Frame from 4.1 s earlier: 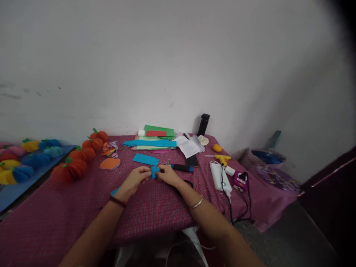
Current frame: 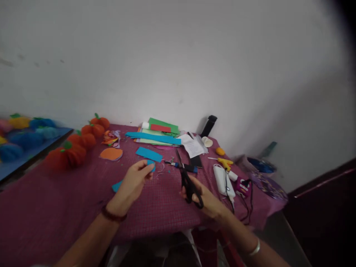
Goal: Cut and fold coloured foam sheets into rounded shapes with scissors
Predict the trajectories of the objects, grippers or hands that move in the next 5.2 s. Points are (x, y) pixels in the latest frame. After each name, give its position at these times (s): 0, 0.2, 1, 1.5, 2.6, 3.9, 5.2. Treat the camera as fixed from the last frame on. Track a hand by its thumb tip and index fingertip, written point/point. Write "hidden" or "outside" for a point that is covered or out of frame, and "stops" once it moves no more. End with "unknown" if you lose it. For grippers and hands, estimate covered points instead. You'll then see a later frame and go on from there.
small blue rounded foam cutout: (151, 165) (162, 179) (167, 187) (168, 188) (167, 192) (167, 195) (164, 183)
black-handled scissors: (186, 182) (184, 190) (186, 201) (187, 202) (190, 204) (192, 206) (189, 179)
left hand: (156, 164)/(151, 168) (166, 179)/(162, 183) (169, 183)/(167, 192) (170, 185)/(167, 193) (171, 190)/(166, 196) (170, 195)/(165, 200) (163, 179)/(160, 188)
right hand: (193, 196)/(183, 175) (198, 210)/(176, 186) (188, 221)/(175, 198) (188, 221)/(176, 197) (192, 223)/(179, 201) (193, 225)/(181, 203) (167, 183)/(164, 186)

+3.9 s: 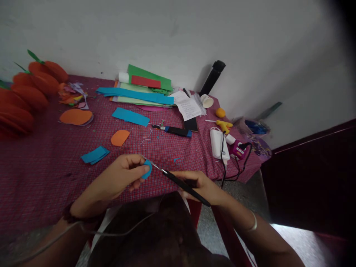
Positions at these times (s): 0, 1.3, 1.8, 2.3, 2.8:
small blue rounded foam cutout: (147, 169) (139, 156) (128, 141) (122, 142) (127, 141)
black-handled scissors: (178, 181) (177, 148) stops
left hand: (151, 168)/(144, 175) (137, 151)/(134, 162) (136, 147)/(129, 133) (113, 134)/(121, 139) (128, 144)/(123, 134)
right hand: (179, 199)/(167, 175) (142, 158)/(142, 159) (140, 142)/(140, 148) (133, 146)/(138, 151) (136, 142)/(141, 144)

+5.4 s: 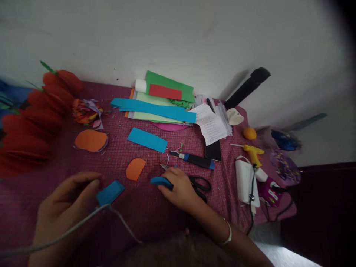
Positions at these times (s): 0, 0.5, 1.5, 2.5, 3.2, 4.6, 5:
small blue rounded foam cutout: (161, 182) (161, 187) (160, 189) (159, 195) stops
folded blue foam scrap: (110, 193) (110, 192) (112, 192) hidden (109, 112) stops
blue rectangular foam strip: (147, 140) (147, 140) (147, 140) (147, 140) (138, 131) (153, 163) (152, 166)
left hand: (101, 180)/(100, 176) (111, 198)/(107, 187) (117, 194)/(114, 198) (116, 90)/(114, 94) (141, 134)/(138, 136) (140, 158)/(137, 164) (140, 162)/(134, 163)
right hand: (160, 185)/(162, 184) (161, 186)/(161, 189) (161, 188)/(161, 193) (159, 195)/(156, 198) (160, 190)/(158, 192) (168, 162)/(169, 163) (169, 166)/(169, 165)

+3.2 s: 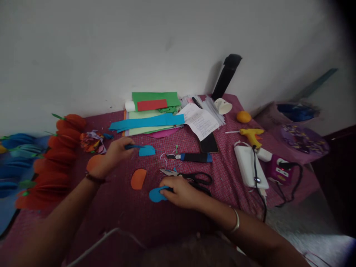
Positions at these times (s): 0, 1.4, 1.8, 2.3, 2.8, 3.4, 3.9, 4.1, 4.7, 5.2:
blue rectangular foam strip: (132, 146) (149, 170) (147, 172) (153, 201) (153, 202) (149, 205) (158, 186) (157, 184) (156, 187) (155, 187)
left hand: (136, 148)/(135, 151) (136, 169)/(135, 175) (135, 172)/(131, 174) (144, 205)/(141, 201) (143, 205)/(142, 197) (133, 207)/(132, 200) (143, 187)/(145, 179) (145, 187)/(143, 192) (137, 188)/(136, 194) (137, 190)/(135, 196)
right hand: (161, 193)/(160, 195) (161, 166)/(164, 167) (162, 169)/(164, 169) (173, 187)/(180, 192) (171, 189)/(178, 191) (169, 186)/(173, 181) (168, 180)/(171, 181) (168, 180)/(172, 179) (173, 180)/(173, 183) (173, 179)/(177, 180)

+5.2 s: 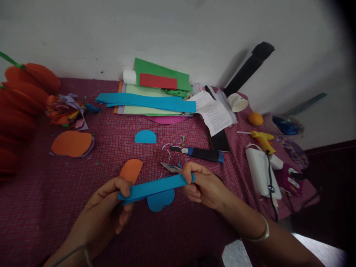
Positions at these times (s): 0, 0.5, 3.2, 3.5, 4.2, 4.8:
blue rectangular foam strip: (156, 188) (160, 189) (162, 190) (159, 215) (142, 196) (141, 197)
left hand: (130, 189)/(125, 197) (140, 191)/(123, 198) unknown
right hand: (184, 179)/(189, 181) (188, 181)/(188, 188) (190, 180)/(196, 189) (169, 211)/(174, 216) (170, 196)/(159, 185) (169, 193)/(158, 197)

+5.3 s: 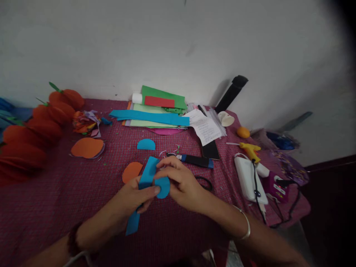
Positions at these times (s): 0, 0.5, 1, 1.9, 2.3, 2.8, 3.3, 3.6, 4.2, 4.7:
small blue rounded foam cutout: (162, 187) (167, 173) (175, 163) (179, 165) (181, 163) (179, 162) (181, 158) (185, 158) (164, 181) (165, 183)
blue rectangular foam strip: (142, 185) (145, 200) (161, 185) (160, 193) (161, 188) (159, 186) (162, 178) (153, 180) (168, 199) (165, 194)
left hand: (162, 187)/(151, 195) (148, 167)/(163, 187) (160, 184)/(165, 194) (157, 186)/(161, 202) (157, 186)/(165, 199) (154, 181)/(158, 198) (154, 181)/(157, 183) (151, 182)/(147, 183) (164, 196)/(159, 196) (159, 188)/(154, 192)
right hand: (165, 182)/(156, 182) (166, 177)/(168, 174) (173, 166)/(178, 167) (177, 169)/(182, 169) (180, 168)/(184, 168) (177, 166)/(182, 166) (178, 162)/(183, 163) (183, 161)/(187, 160) (164, 181)/(169, 184) (164, 185)/(168, 187)

